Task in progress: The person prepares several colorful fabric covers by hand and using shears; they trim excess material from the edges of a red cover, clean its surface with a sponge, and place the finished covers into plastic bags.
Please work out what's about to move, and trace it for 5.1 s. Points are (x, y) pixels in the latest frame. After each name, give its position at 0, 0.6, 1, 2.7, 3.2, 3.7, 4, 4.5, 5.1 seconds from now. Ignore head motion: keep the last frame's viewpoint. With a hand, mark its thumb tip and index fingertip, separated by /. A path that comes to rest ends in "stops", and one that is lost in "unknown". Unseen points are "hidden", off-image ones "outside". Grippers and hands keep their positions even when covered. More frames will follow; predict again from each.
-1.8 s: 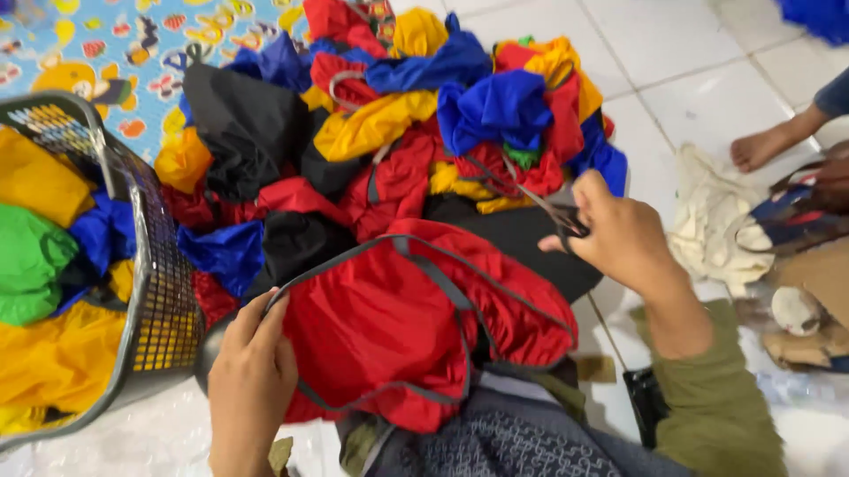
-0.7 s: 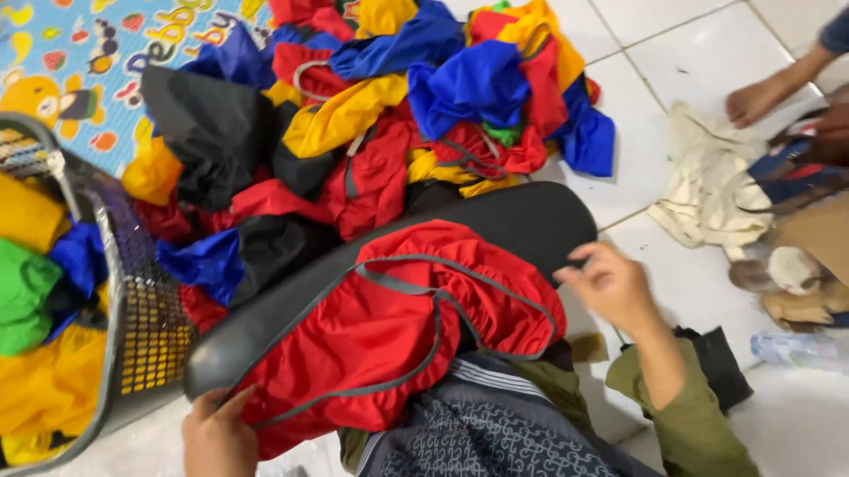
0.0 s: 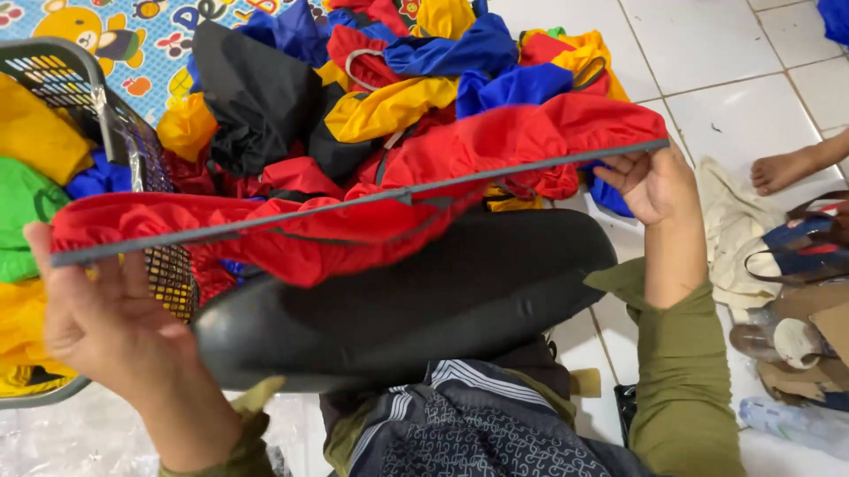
red fabric cover with gray trim: (378, 201) (383, 250) (383, 253) (403, 302) (387, 307) (397, 307) (396, 302) (396, 305) (416, 285)
left hand: (89, 269)/(48, 230) (168, 322)/(178, 313) (156, 355)/(161, 344) unknown
right hand: (642, 133)/(623, 127) (599, 210)/(598, 193) (598, 214)/(591, 205) (627, 303)/(625, 296) (568, 206)/(571, 186) (443, 224)/(446, 226) (445, 231)/(436, 225) (422, 213)/(429, 208) (560, 338)/(577, 329)

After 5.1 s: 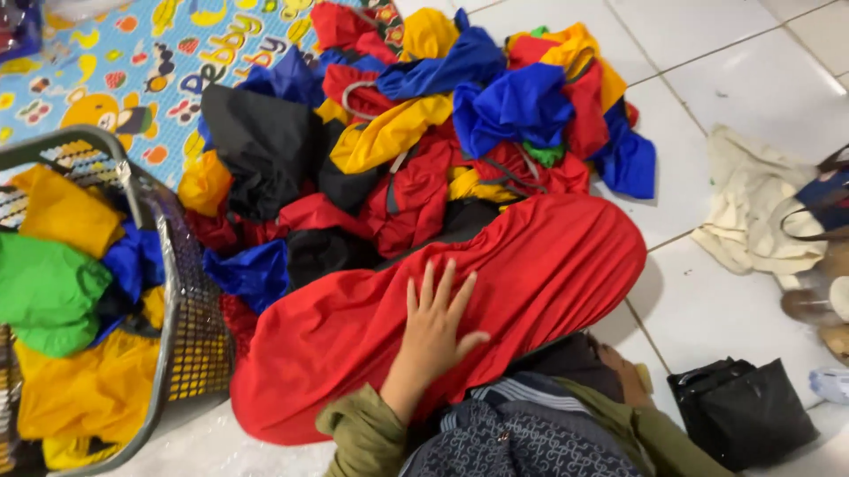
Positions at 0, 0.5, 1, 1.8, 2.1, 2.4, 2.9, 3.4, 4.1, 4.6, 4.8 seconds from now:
yellow sponge: hidden hidden (457, 294) (494, 236) (588, 194) (518, 278) (509, 352) (573, 278) (453, 312) (470, 247) (334, 369)
left hand: (484, 332)/(467, 275) (479, 331)/(478, 313) (465, 319)/(433, 286) (443, 323)/(448, 308) (442, 316)/(443, 306) (423, 299)/(422, 298) (493, 330)/(477, 301) (476, 317)/(467, 315) (491, 368)/(483, 365) (271, 362)/(242, 355) (272, 361)/(246, 353)
right hand: (592, 355)/(607, 344) (623, 387)/(624, 391) (475, 287)/(475, 276) (502, 243)/(492, 238) (572, 214)/(576, 206) (524, 287)/(520, 279) (526, 339)/(524, 328) (578, 285)/(583, 270) (481, 302)/(472, 287) (476, 264)/(477, 241) (352, 379)/(335, 368)

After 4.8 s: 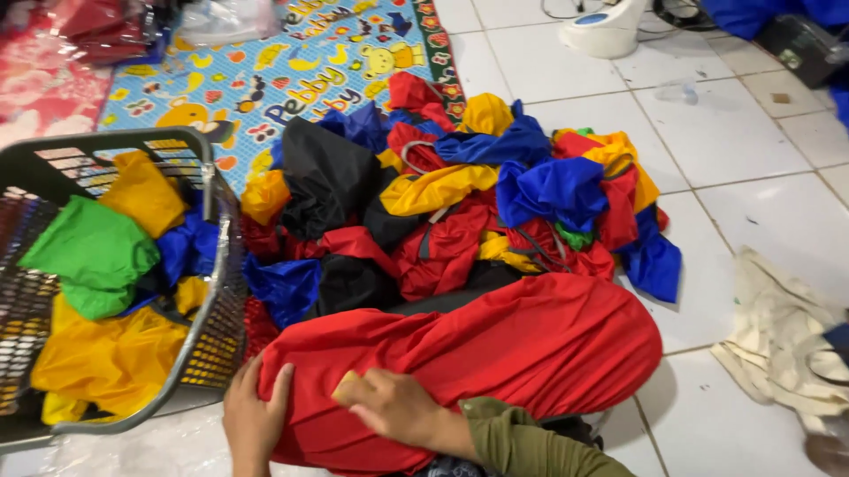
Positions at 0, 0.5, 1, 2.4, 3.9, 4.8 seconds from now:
red fabric cover with gray trim: (448, 364) (461, 377) (454, 370) (464, 389) (452, 367) (450, 377)
yellow sponge: (348, 388) (552, 278) (414, 310) (363, 433) (402, 262) (432, 315)
left hand: (290, 370)/(266, 358) (265, 373)/(265, 364) (228, 377)/(235, 368) outside (404, 452)/(402, 450) (412, 462)/(406, 463)
right hand: (365, 401)/(351, 385) (537, 295)/(546, 277) (419, 323)/(413, 319) (379, 459)/(363, 430) (391, 297)/(389, 293) (448, 338)/(432, 331)

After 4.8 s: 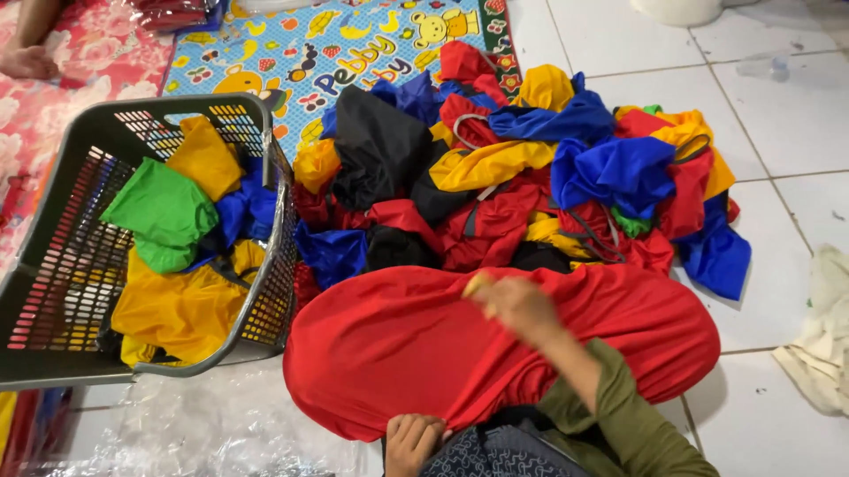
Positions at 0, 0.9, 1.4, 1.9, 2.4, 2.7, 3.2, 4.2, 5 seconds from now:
red fabric cover with gray trim: (491, 347) (493, 343) (499, 345) (498, 339) (495, 344) (502, 348) (502, 347) (488, 353) (524, 362)
yellow sponge: (478, 286) (521, 344) (627, 312) (734, 310) (731, 272) (526, 363) (505, 357) (515, 344) (552, 344)
left hand: (449, 422)/(444, 422) (489, 371)/(475, 330) (507, 390)/(519, 360) (510, 395)/(513, 369) (522, 430)/(526, 424) (525, 424)/(530, 419) (523, 422)/(527, 415) (277, 352)/(296, 356) (356, 377)/(344, 400)
right hand: (492, 310)/(476, 302) (555, 356)/(552, 346) (622, 339)/(622, 324) (708, 328)/(711, 311) (697, 285)/(695, 278) (551, 358)/(542, 352) (531, 349)/(519, 338) (520, 356)/(514, 343) (562, 359)/(560, 318)

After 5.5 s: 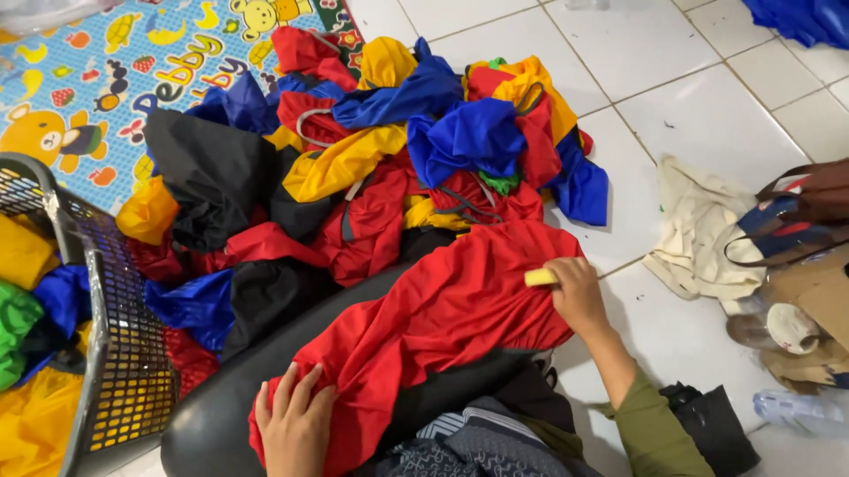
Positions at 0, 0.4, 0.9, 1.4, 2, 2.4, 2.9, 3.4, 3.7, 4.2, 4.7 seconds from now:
red fabric cover with gray trim: (424, 325) (546, 350) (414, 306) (410, 317) (372, 324) (381, 310) (397, 314) (388, 337) (384, 338) (371, 346) (380, 358)
yellow sponge: (541, 277) (759, 248) (577, 211) (610, 327) (658, 206) (598, 279) (681, 284) (571, 317) (481, 323) (473, 352) (472, 344)
left hand: (338, 397)/(333, 385) (389, 416)/(380, 418) (314, 414)/(296, 395) (281, 401)/(276, 402) (104, 460)/(117, 449) (166, 469)/(183, 458) outside (437, 382)/(438, 363) (473, 353)/(478, 340) (441, 359)/(444, 352) (450, 388)/(452, 375)
right hand: (564, 285)/(551, 267) (725, 249)/(732, 230) (574, 226)/(581, 208) (606, 331)/(607, 311) (646, 221)/(635, 189) (608, 269)/(600, 269) (635, 280)/(641, 274) (543, 336)/(553, 307) (483, 336)/(499, 306) (490, 335)/(495, 323) (498, 334)/(508, 332)

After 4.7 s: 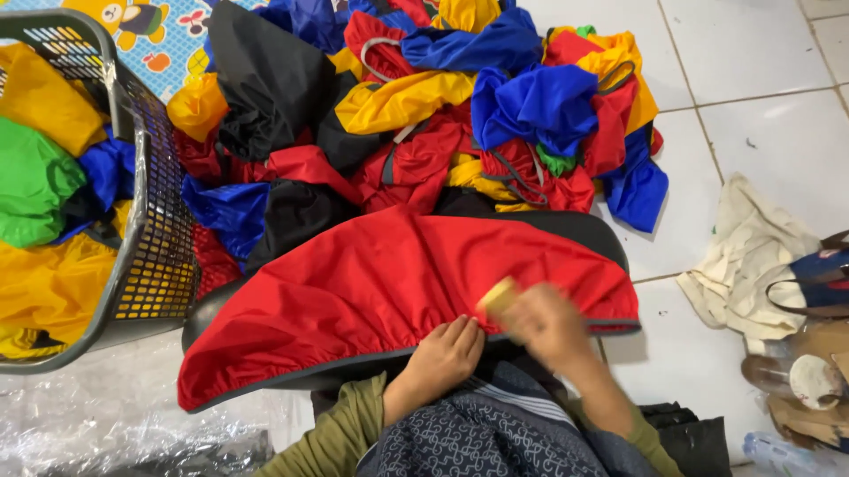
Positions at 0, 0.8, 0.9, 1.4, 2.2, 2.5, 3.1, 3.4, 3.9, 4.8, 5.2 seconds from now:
red fabric cover with gray trim: (405, 289) (411, 281) (409, 278) (405, 282) (411, 270) (426, 263) (424, 278) (416, 280) (397, 281) stops
yellow sponge: (499, 298) (519, 195) (503, 208) (405, 203) (304, 285) (285, 338) (592, 258) (618, 338) (529, 312) (563, 224) (514, 243)
left hand: (467, 334)/(473, 322) (445, 353)/(442, 314) (446, 354)/(443, 313) (419, 358)/(412, 331) (365, 329)/(292, 351) (366, 327)/(309, 355) (425, 354)/(408, 335) (515, 356)/(534, 321) (529, 370)/(539, 338) (498, 355)/(517, 323) (493, 358)/(510, 328)
right hand: (528, 295)/(538, 295) (510, 217)/(519, 218) (489, 223)/(500, 225) (413, 221)/(424, 217) (316, 275)/(322, 268) (304, 312)/(302, 301) (582, 274)/(595, 268) (636, 338)/(634, 340) (553, 317)/(548, 289) (557, 239)/(567, 243) (511, 265)/(515, 262)

